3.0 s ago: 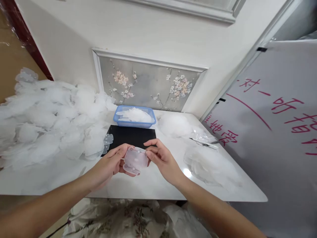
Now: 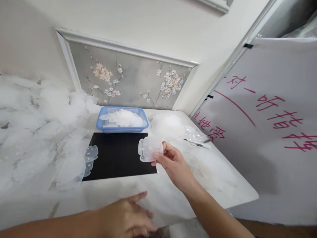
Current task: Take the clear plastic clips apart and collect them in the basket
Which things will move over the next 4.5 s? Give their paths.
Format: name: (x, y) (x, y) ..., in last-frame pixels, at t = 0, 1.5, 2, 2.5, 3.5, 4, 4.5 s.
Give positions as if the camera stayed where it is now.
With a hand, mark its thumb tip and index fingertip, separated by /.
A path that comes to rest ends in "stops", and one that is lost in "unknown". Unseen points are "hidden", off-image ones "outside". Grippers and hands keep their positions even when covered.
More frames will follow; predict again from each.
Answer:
clear plastic clip: (150, 149) (124, 146) (131, 145) (130, 145) (141, 157) (147, 150) (148, 151)
bunch of clear plastic clips: (75, 164) (75, 164) (75, 164) (69, 175) (113, 151) (109, 156) (108, 159)
clear plastic clip: hidden hidden hidden hidden (126, 143) (133, 140) (133, 142)
clear plastic clip: hidden hidden hidden hidden (116, 135) (118, 138) (119, 142)
right hand: (154, 154)/(160, 159) (127, 149)/(131, 148) (132, 146)/(135, 150) (132, 144)/(136, 147) (129, 146)/(130, 139) (139, 136)/(137, 140) unknown

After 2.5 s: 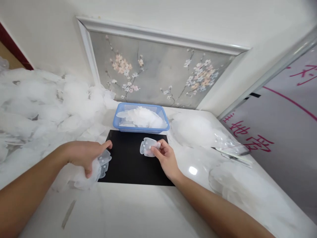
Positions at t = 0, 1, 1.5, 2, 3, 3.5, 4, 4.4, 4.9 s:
clear plastic clip: (149, 147) (160, 162) (169, 156) (170, 157) (171, 160) (171, 158) (172, 159) (165, 161) (166, 159)
bunch of clear plastic clips: (87, 171) (129, 152) (126, 157) (124, 160) (124, 161) (123, 161) (124, 162) (125, 164) (122, 153)
clear plastic clip: hidden (144, 144) (152, 141) (152, 143) (151, 147) (155, 140) (165, 152) hidden hidden
clear plastic clip: hidden (134, 134) (136, 137) (137, 141) (136, 143) (137, 143) (139, 145) (147, 144) (150, 147)
left hand: (90, 171)/(108, 153) (138, 145)/(133, 136) (135, 146)/(135, 138) (134, 149)/(135, 140) (133, 152)/(135, 142) (134, 151)/(136, 143) (134, 154)/(139, 144) (129, 165)/(138, 144) (126, 156)/(130, 148)
right hand: (151, 146)/(156, 149) (147, 147)/(148, 138) (160, 137)/(156, 142) unknown

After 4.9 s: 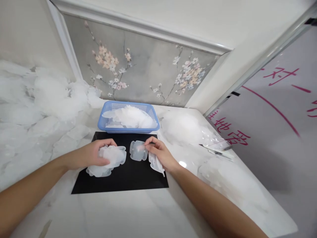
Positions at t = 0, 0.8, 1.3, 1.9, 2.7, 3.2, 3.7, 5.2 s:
bunch of clear plastic clips: (107, 161) (115, 163) (113, 166) (114, 157) (115, 155) (116, 155) (120, 157) (119, 157)
clear plastic clip: hidden (89, 177) (95, 184) stops
clear plastic clip: hidden hidden hidden (138, 144) (138, 145) (158, 144) (145, 152) (152, 155)
left hand: (112, 164)/(116, 153) (119, 158)/(127, 145) (116, 171)/(125, 148) (122, 153)/(121, 140) (119, 151)/(121, 139) (119, 152)/(121, 138) (123, 160)/(124, 140) (122, 156)/(123, 140)
right hand: (145, 145)/(147, 146) (129, 106)/(132, 109) (115, 103)/(117, 107) (143, 141)/(144, 141) (146, 137)/(144, 140) (154, 131)/(140, 135) (134, 152)/(135, 147) (149, 138)/(149, 144)

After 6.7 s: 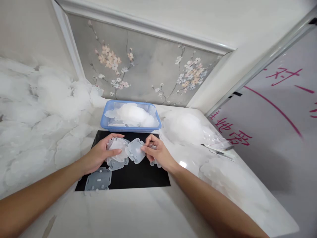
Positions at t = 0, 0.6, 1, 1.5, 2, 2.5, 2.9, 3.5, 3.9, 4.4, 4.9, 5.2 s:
bunch of clear plastic clips: (118, 153) (118, 152) (118, 152) (119, 153) (117, 172) (117, 170) (117, 170) (118, 169) (117, 168) (118, 167) (119, 156) (119, 154)
clear plastic clip: (155, 161) (155, 158) (154, 158) (157, 153) (156, 156) (155, 155) (155, 153) (154, 154) (154, 155) (155, 155) (157, 153) (157, 153)
clear plastic clip: (136, 151) (137, 144) (137, 143) (144, 136) (138, 149) (138, 147) (138, 147) (139, 150) (138, 147) (138, 147) (144, 140) (143, 138)
left hand: (125, 149)/(123, 138) (116, 151)/(122, 137) (115, 152)/(123, 137) (115, 153)/(123, 137) (118, 171)/(131, 157) (119, 170)/(132, 156) (119, 169)/(130, 156) (118, 169)/(134, 148) (118, 167)/(133, 146) (117, 167)/(132, 146) (123, 155)/(127, 138) (124, 152)/(125, 137)
right hand: (142, 145)/(148, 146) (145, 143)/(143, 137) (145, 142)/(143, 138) (151, 135)/(152, 138) (146, 140)/(146, 140) (147, 140)/(147, 139) (146, 141)/(148, 140) (143, 144)/(146, 139) (148, 138)/(149, 136) (146, 137)/(146, 136) (150, 135)/(150, 134) (151, 135)/(150, 133)

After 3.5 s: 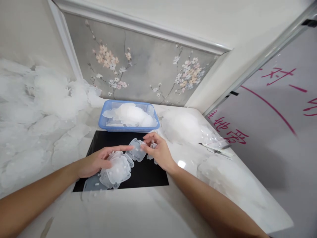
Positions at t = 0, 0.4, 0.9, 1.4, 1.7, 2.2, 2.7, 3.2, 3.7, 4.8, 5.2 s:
bunch of clear plastic clips: (116, 169) (115, 168) (116, 168) (118, 156) (117, 155) (117, 154) (117, 154) (118, 154) (120, 154) (114, 153) (114, 153)
clear plastic clip: (152, 153) (152, 155) (153, 154) (155, 152) (155, 153) (155, 152) (155, 154) hidden hidden (158, 157) (158, 157)
clear plastic clip: (137, 150) (136, 147) (136, 147) (142, 140) (142, 138) (142, 138) (142, 140) (163, 122) hidden hidden hidden
left hand: (116, 169)/(132, 148) (116, 167)/(131, 146) (115, 167)/(131, 146) (121, 155)/(125, 139) (122, 152)/(123, 137) (122, 149)/(123, 137) (122, 149)/(123, 137) (122, 149)/(123, 138) (117, 157)/(122, 136) (116, 152)/(121, 137) (116, 153)/(121, 138)
right hand: (141, 144)/(144, 139) (146, 138)/(147, 136) (144, 137)/(144, 136) (148, 135)/(148, 133) (149, 135)/(149, 133) (149, 135)/(150, 134) (149, 136)/(152, 136) (171, 120)/(173, 121) (186, 123)/(184, 121) (145, 142)/(143, 144) (145, 142)/(143, 144)

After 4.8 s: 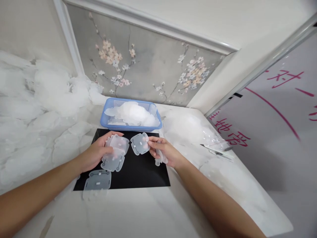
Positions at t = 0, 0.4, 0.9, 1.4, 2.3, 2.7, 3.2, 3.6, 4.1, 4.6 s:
bunch of clear plastic clips: (115, 152) (116, 152) (116, 152) (116, 153) (112, 143) (111, 142) (110, 140) (112, 142) (114, 146) (118, 147)
clear plastic clip: (160, 157) (161, 158) (158, 155) (157, 155) (161, 158) (161, 159) (161, 162) (157, 167) (159, 161) (160, 161)
clear plastic clip: hidden hidden hidden hidden (138, 142) (138, 142) (139, 150) (150, 167) (153, 163) (154, 162)
clear plastic clip: hidden hidden hidden hidden (121, 159) (119, 159) (119, 156) (123, 156) (137, 149) (138, 147)
left hand: (118, 151)/(122, 136) (117, 152)/(123, 136) (117, 152)/(123, 137) (119, 152)/(122, 135) (125, 147)/(122, 137) (124, 145)/(121, 137) (123, 143)/(120, 136) (125, 144)/(122, 136) (125, 143)/(123, 139) (120, 136)/(124, 139)
right hand: (148, 142)/(145, 143) (148, 141)/(146, 144) (145, 145)/(145, 140) (146, 143)/(146, 138) (146, 140)/(145, 142) (147, 139)/(146, 144) (145, 145)/(144, 142) (136, 149)/(135, 148) (142, 142)/(143, 146) (144, 142)/(144, 144)

